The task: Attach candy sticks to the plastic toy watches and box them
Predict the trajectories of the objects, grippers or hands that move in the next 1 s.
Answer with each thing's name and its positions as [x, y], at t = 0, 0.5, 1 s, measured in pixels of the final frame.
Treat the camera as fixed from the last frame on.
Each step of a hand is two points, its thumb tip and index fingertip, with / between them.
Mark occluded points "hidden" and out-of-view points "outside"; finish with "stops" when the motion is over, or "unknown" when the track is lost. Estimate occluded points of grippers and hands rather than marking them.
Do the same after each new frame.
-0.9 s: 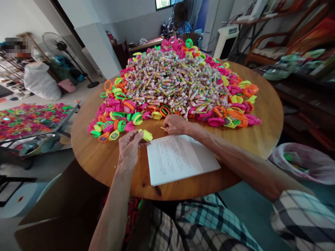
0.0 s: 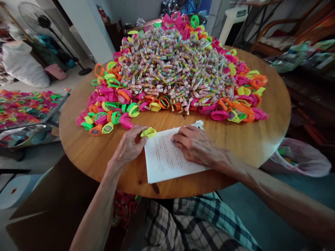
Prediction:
wrapped candy stick: [174, 140] [160, 133] [159, 134]
right hand: [175, 141]/[174, 141] [161, 135]/[160, 139] [159, 137]/[160, 138]

